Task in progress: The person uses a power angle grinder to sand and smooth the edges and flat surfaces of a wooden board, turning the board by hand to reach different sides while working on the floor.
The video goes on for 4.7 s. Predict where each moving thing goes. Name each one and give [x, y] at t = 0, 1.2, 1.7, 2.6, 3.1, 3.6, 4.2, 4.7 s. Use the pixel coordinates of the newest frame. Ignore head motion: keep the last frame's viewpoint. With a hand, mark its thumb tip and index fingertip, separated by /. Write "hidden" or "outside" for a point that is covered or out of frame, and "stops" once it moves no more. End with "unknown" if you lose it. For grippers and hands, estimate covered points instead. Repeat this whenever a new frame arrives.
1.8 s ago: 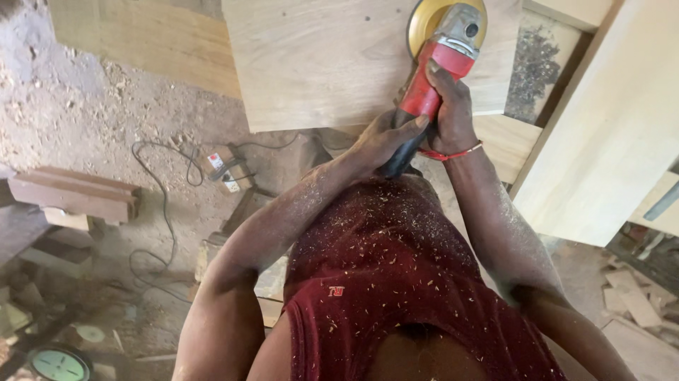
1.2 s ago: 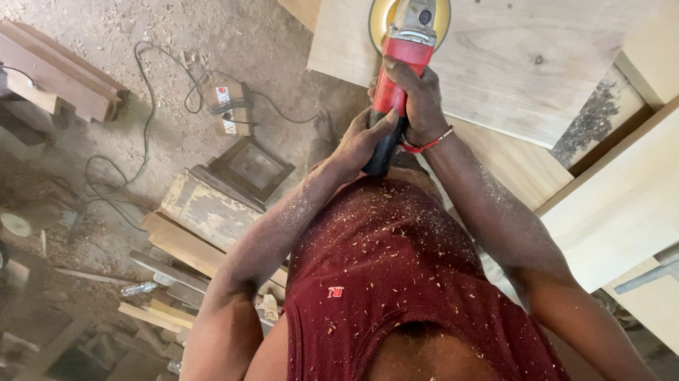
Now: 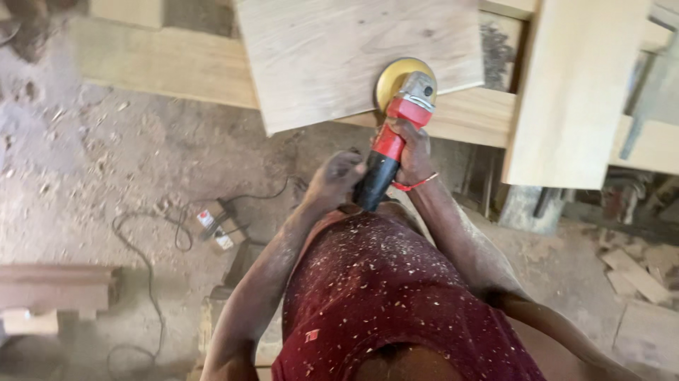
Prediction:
red angle grinder with yellow disc: [401, 122] [487, 137] [501, 137] [510, 177] [462, 150] [332, 121] [264, 98] [256, 99]
pale wooden board with knots: [355, 48] [343, 41] [332, 37] [374, 65] [381, 62] [383, 62] [363, 52] [387, 55]
left hand: [363, 166]/[358, 159] [239, 2]/outside outside [142, 45]/[187, 51] [177, 40]/[174, 23] [171, 26]/[206, 25] [160, 13]/[202, 19] [184, 24]/[206, 18]
right hand: [394, 123]/[389, 117] [479, 141]/[472, 129] [491, 144]/[491, 120] [506, 197]/[497, 158] [457, 164]/[450, 130] [319, 143]/[315, 117] [250, 123]/[256, 108] [239, 124]/[248, 111]

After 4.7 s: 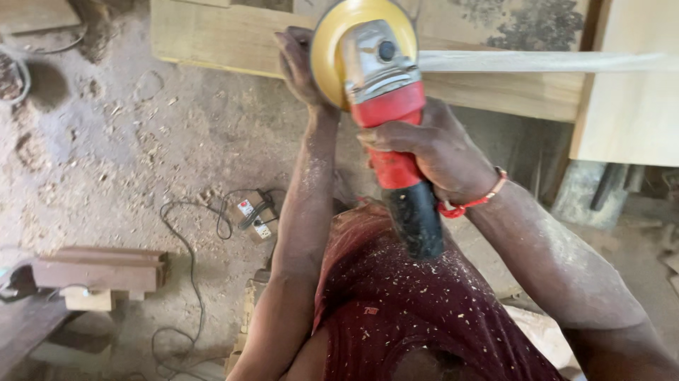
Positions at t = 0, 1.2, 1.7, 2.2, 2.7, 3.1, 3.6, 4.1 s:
red angle grinder with yellow disc: [386, 114] [645, 133] [567, 152] [613, 151] [540, 155] [446, 164] [625, 212] [651, 219]
pale wooden board with knots: [499, 61] [441, 77] [423, 73] [427, 75] [440, 79] [441, 71] [421, 34] [370, 60]
left hand: [282, 42]/[301, 35] [235, 67]/[263, 67] [227, 57]/[253, 73] [229, 60]/[255, 73] [242, 61]/[272, 65] [240, 60]/[271, 63] [257, 27]/[259, 28] [264, 74]/[272, 88]
right hand: [371, 140]/[372, 126] [648, 139]/[611, 121] [561, 170]/[547, 138] [605, 162]/[582, 140] [532, 174]/[515, 143] [447, 207]/[433, 173] [629, 230]/[602, 191] [653, 240]/[638, 204]

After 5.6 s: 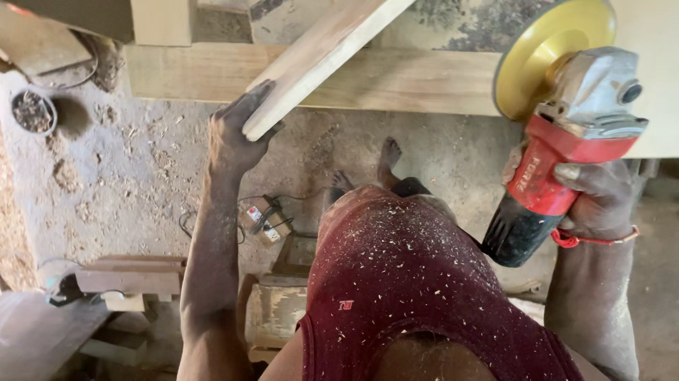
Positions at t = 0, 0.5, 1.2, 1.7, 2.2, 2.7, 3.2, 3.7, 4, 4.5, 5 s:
red angle grinder with yellow disc: [565, 143] [431, 72] [425, 51] [378, 79] [313, 117] [312, 106] [328, 85] [329, 92] [382, 45] [354, 84] [341, 96]
pale wooden board with knots: [339, 42] [316, 29] [314, 21] [315, 16] [319, 6] [319, 2] [317, 2] [317, 2] [314, 8] outside [336, 1]
left hand: [285, 123]/[268, 86] [256, 91]/[230, 84] [264, 82]/[229, 72] [257, 85]/[242, 71] [258, 85]/[239, 71] [265, 83]/[239, 70] [256, 82]/[241, 73] [252, 86]/[234, 76] [248, 85]/[235, 75] [251, 87]/[229, 76] [256, 101]/[244, 70]
right hand: [556, 177]/[555, 113] [427, 95]/[411, 67] [418, 75]/[403, 49] [372, 103]/[362, 75] [309, 148]/[306, 118] [307, 136]/[300, 102] [320, 115]/[313, 89] [321, 117]/[318, 85] [374, 67]/[367, 41] [354, 115]/[340, 75] [341, 131]/[334, 104]

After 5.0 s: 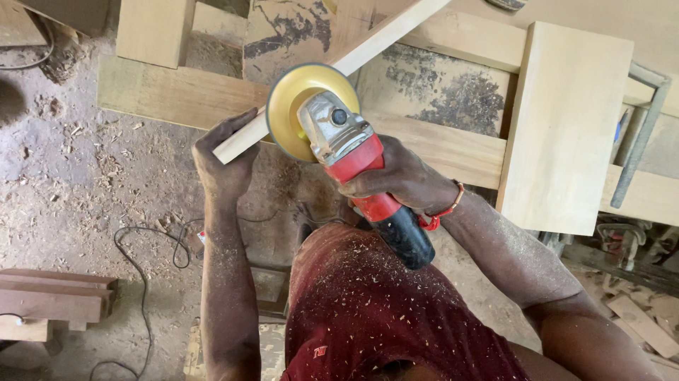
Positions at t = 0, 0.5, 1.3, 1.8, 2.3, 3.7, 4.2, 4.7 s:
red angle grinder with yellow disc: [350, 159] [393, 135] [527, 59] [494, 85] [472, 97] [386, 153] [406, 131] [552, 138]
pale wooden board with knots: [348, 66] [342, 73] [336, 76] [334, 78] [331, 78] [348, 64] [362, 63] [344, 63]
left hand: [255, 139]/[249, 110] [248, 140]/[243, 112] [248, 144]/[243, 120] [247, 144]/[242, 123] [245, 144]/[239, 126] [248, 136]/[244, 111] [253, 132]/[250, 107] [244, 124]/[244, 102]
right hand: [349, 192]/[341, 162] [388, 167]/[381, 128] [527, 74]/[503, 57] [493, 103]/[473, 77] [476, 122]/[464, 85] [383, 184]/[369, 149] [400, 159]/[385, 121] [559, 152]/[538, 116]

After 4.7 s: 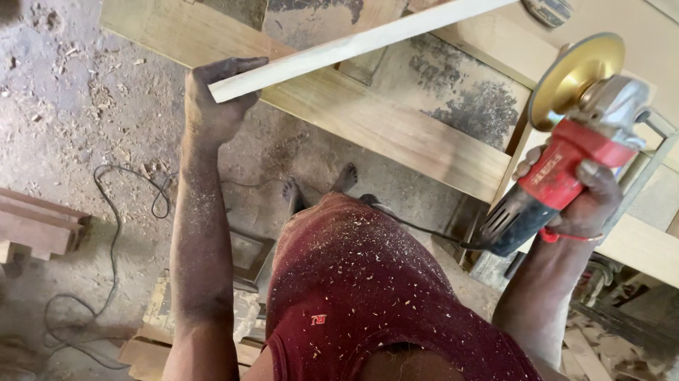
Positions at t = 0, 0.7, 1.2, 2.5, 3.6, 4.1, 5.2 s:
red angle grinder with yellow disc: [573, 148] [565, 207] [570, 218] [566, 259] [568, 279] [560, 278] [520, 226]
pale wooden board with knots: [371, 40] [318, 10] [307, 7] outside [588, 63] [539, 96] [546, 114]
left hand: [257, 88]/[261, 65] [200, 60]/[181, 31] [216, 75]/[175, 39] outside [516, 20]/outside [480, 47]/[502, 13] [473, 71]/[488, 39]
right hand: [579, 163]/[562, 124] [564, 229]/[551, 198] [564, 238]/[555, 206] [561, 269]/[566, 237] [544, 301]/[573, 245] [541, 301]/[558, 241] [494, 246]/[504, 192]

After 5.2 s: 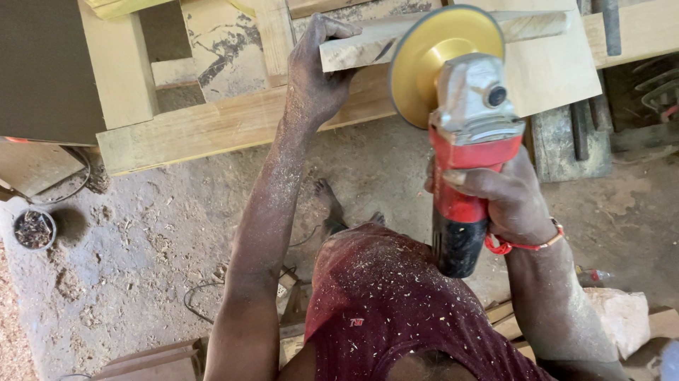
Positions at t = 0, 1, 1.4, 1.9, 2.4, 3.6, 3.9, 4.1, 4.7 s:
red angle grinder with yellow disc: [471, 146] [438, 144] [464, 139] [474, 142] [477, 142] [417, 144] [497, 138] [465, 146] [477, 134]
pale wooden board with knots: [446, 37] [458, 40] [448, 40] [450, 35] [449, 39] [434, 48] [413, 42] [402, 43] [402, 41]
left hand: [366, 59]/[347, 37] [370, 57]/[352, 40] [367, 62]/[351, 41] [371, 59]/[350, 38] [370, 62]/[348, 41] [352, 65]/[339, 47] [348, 62]/[333, 46] [350, 62]/[332, 44] [348, 62]/[329, 42]
right hand: [455, 180]/[442, 128] [429, 175]/[418, 129] [444, 171]/[434, 122] [453, 177]/[441, 122] [460, 171]/[447, 122] [405, 176]/[408, 135] [480, 164]/[469, 122] [452, 176]/[454, 136] [464, 163]/[462, 126]

